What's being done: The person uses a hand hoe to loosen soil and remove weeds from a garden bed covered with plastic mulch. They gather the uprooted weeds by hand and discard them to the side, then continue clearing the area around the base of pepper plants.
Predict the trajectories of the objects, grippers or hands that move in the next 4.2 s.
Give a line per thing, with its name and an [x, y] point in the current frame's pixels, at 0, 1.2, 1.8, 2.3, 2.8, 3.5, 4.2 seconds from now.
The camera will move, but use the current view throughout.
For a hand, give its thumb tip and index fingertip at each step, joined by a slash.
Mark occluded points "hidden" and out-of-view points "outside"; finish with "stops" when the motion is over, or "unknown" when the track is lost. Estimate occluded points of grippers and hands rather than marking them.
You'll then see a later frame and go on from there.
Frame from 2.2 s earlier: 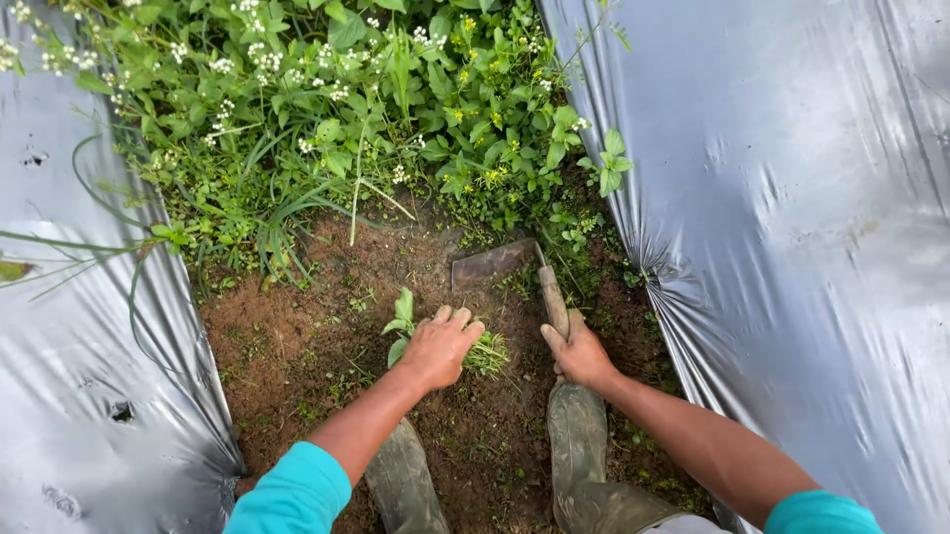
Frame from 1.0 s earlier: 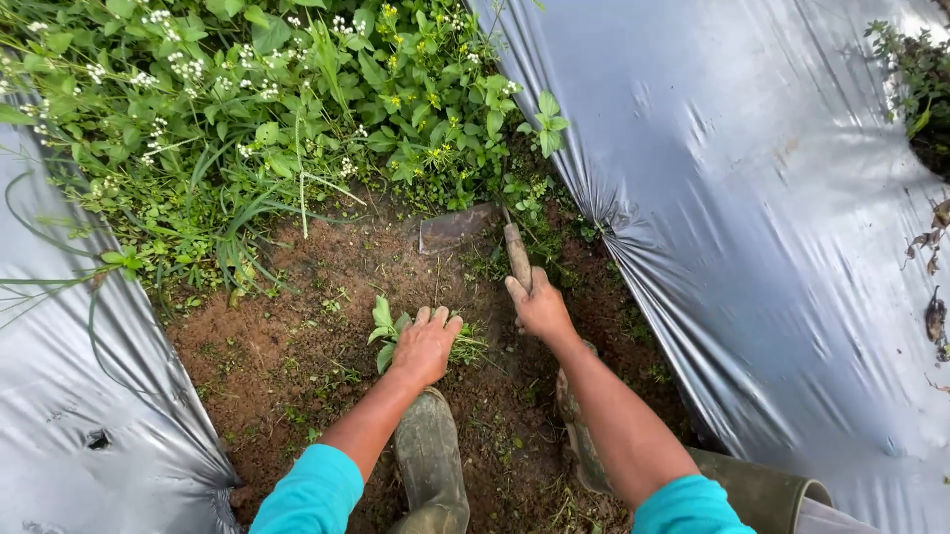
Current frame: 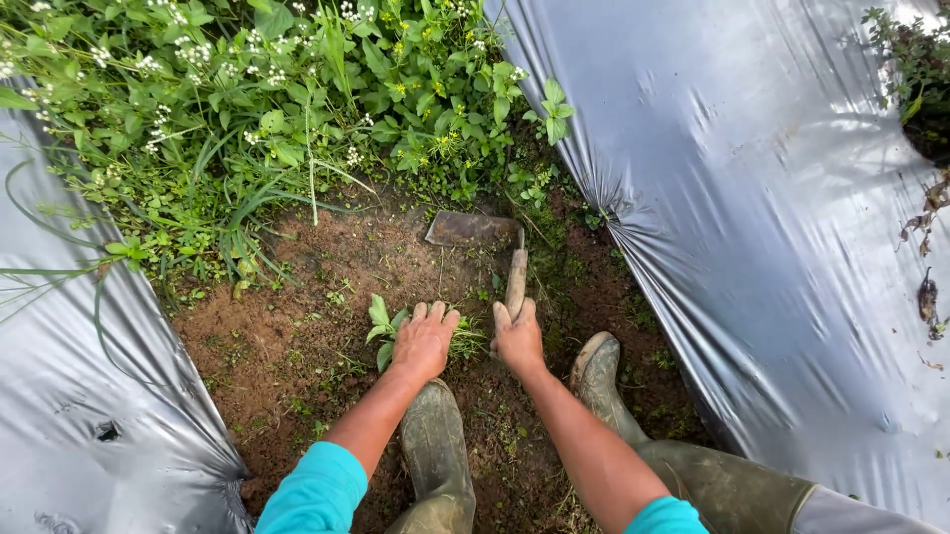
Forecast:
hand hoe with wooden handle: [518, 252] [508, 333] [522, 334] [550, 327] [538, 315] [515, 286] [515, 279]
bunch of green grassy weeds: [426, 337] [441, 331] [366, 313] [426, 328] [394, 333] [380, 335] [381, 334]
left hand: [433, 349]/[453, 322] [435, 348]/[480, 325] [370, 321]/[381, 285] [422, 355]/[457, 325] [404, 340]/[415, 317] [407, 350]/[402, 314] [410, 355]/[403, 315]
right hand: [499, 304]/[507, 312] [475, 394]/[488, 391] [482, 386]/[495, 383] [492, 353]/[504, 360] [487, 342]/[513, 354] [462, 303]/[485, 314] [468, 305]/[480, 311]

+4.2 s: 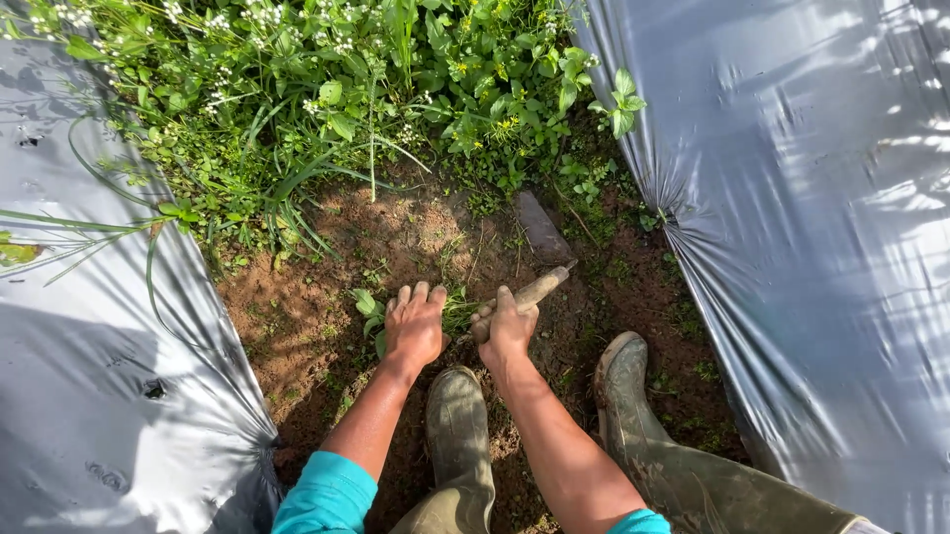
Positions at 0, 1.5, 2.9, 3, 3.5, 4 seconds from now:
hand hoe with wooden handle: [555, 271] [543, 278] [534, 232] [542, 240] [533, 190] [517, 189]
right hand: [505, 294]/[515, 301] [503, 317]/[503, 325] [490, 273]/[505, 279] [490, 262]/[514, 273] [497, 234]/[505, 241] [507, 245]/[518, 241]

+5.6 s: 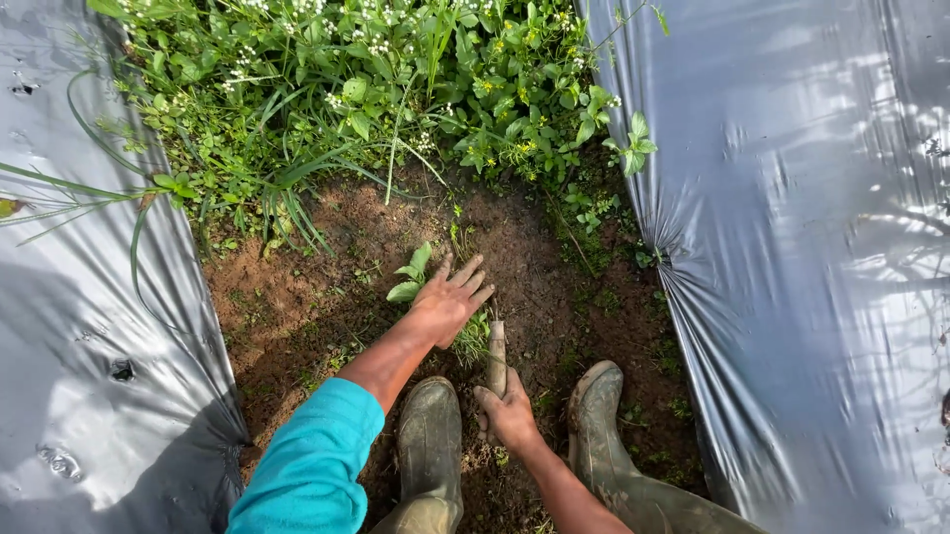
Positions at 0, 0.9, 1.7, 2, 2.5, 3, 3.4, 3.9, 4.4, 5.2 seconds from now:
hand hoe with wooden handle: [496, 326] [480, 246] [491, 239] [437, 235] [427, 218] [391, 217] [446, 272] [444, 326] [508, 279] [529, 249]
bunch of green grassy weeds: [450, 316] [403, 336] [379, 344] [360, 340] [352, 349] [351, 354] [378, 370] [380, 373] [405, 326] [374, 321]
left hand: [452, 295]/[483, 279] [421, 354]/[418, 313] [403, 362]/[385, 321] [387, 359]/[360, 319] [375, 365]/[348, 323] [375, 371]/[351, 326] [389, 387]/[381, 336] [388, 373]/[406, 333] [419, 317]/[437, 291] [402, 336]/[351, 321]
right hand: [477, 388]/[489, 373] [477, 308]/[486, 305] [481, 298]/[490, 298] [439, 296]/[450, 293] [416, 281]/[427, 276] [391, 283]/[402, 281] [459, 340]/[467, 328] [454, 396]/[463, 375] [487, 347]/[501, 339] [416, 320]/[394, 279]

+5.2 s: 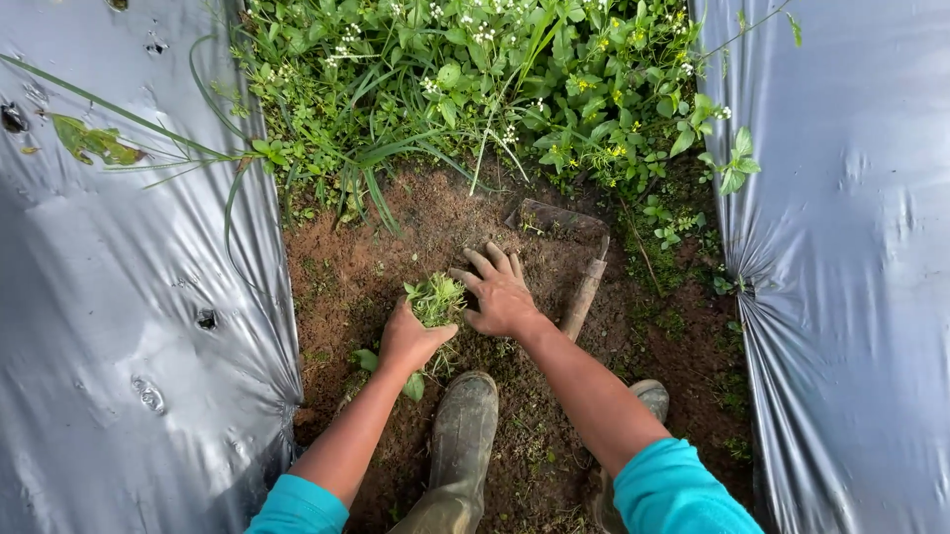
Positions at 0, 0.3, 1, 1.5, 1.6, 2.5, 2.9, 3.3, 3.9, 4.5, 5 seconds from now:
bunch of green grassy weeds: [430, 310] [445, 321] [452, 321] [452, 319] [453, 319] [573, 318] outside outside outside outside outside
left hand: [456, 330]/[407, 306] [476, 330]/[422, 316] [483, 329]/[427, 318] [480, 320]/[422, 313] [481, 321]/[421, 315] [602, 342]/[527, 300] outside/[833, 334] outside outside outside outside
right hand: [471, 315]/[455, 271] [533, 294]/[528, 273] [508, 377]/[506, 357] [502, 277]/[514, 250] [531, 261]/[539, 249] [603, 326]/[603, 305] outside/[922, 373] outside outside outside outside

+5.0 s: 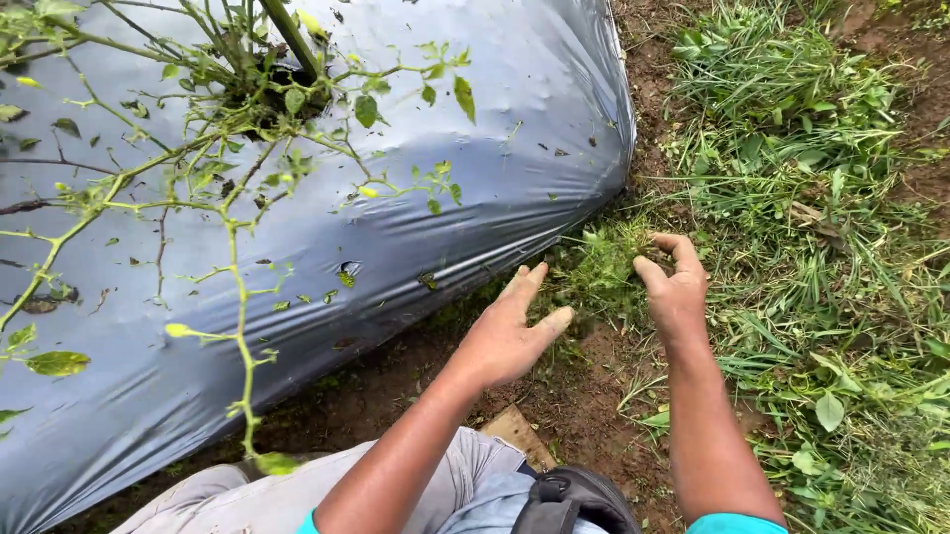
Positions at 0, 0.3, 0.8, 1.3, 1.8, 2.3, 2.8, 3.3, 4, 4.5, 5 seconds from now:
small-leaved dark green weed clump: outside outside outside outside outside outside outside [54, 233] [67, 276] [60, 294] [91, 275]
left hand: [570, 310]/[543, 264] [460, 347]/[447, 309] [148, 472]/[115, 434] outside outside outside outside outside outside outside outside
right hand: [639, 261]/[652, 237] [556, 264]/[559, 251] [331, 351]/[322, 335] [123, 337]/[115, 316] [91, 295]/[62, 265] [19, 365]/outside outside outside [36, 326]/[39, 315] [33, 325]/outside [41, 282]/[39, 277]

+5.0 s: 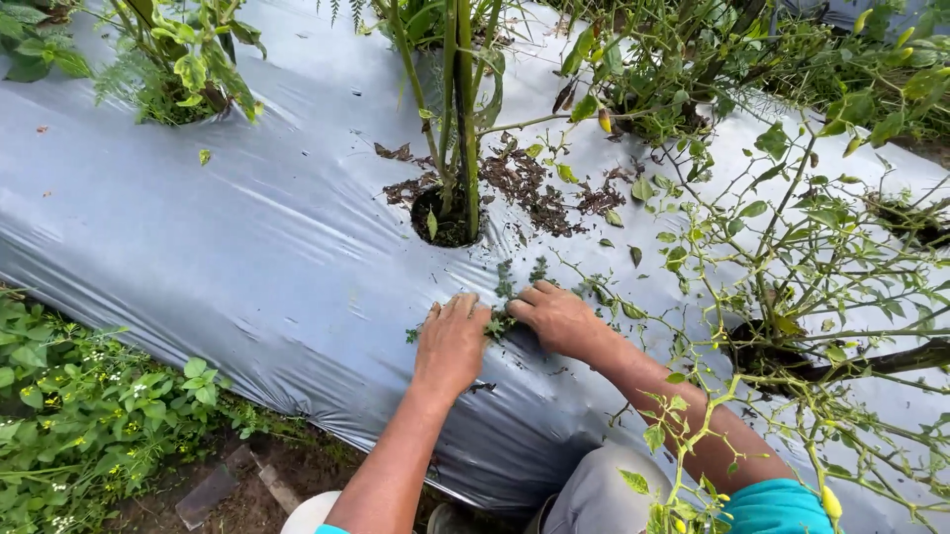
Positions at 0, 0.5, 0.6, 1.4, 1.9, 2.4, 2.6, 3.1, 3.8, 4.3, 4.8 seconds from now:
small-leaved dark green weed clump: [502, 304] [501, 128] [486, 118] [525, 324] [507, 272] [594, 286] [516, 393] [613, 452] [588, 370] [553, 304] [431, 487]
left hand: [479, 337]/[488, 317] [497, 328]/[485, 270] [499, 326]/[488, 269] [449, 363]/[464, 341] [429, 392]/[406, 347] [459, 421]/[444, 355] [467, 431]/[451, 363] [480, 444]/[460, 375] [478, 440]/[460, 378] [397, 444]/[369, 405] [367, 509]/[377, 491]
right hand: [520, 315]/[520, 310] [505, 132]/[495, 126] [502, 128]/[489, 126] [509, 334]/[499, 322] [539, 288]/[523, 265] [609, 310]/[600, 286] [511, 420]/[489, 403] [649, 495]/[639, 452] [584, 405]/[586, 377] [570, 357]/[567, 316] [458, 494]/[434, 473]

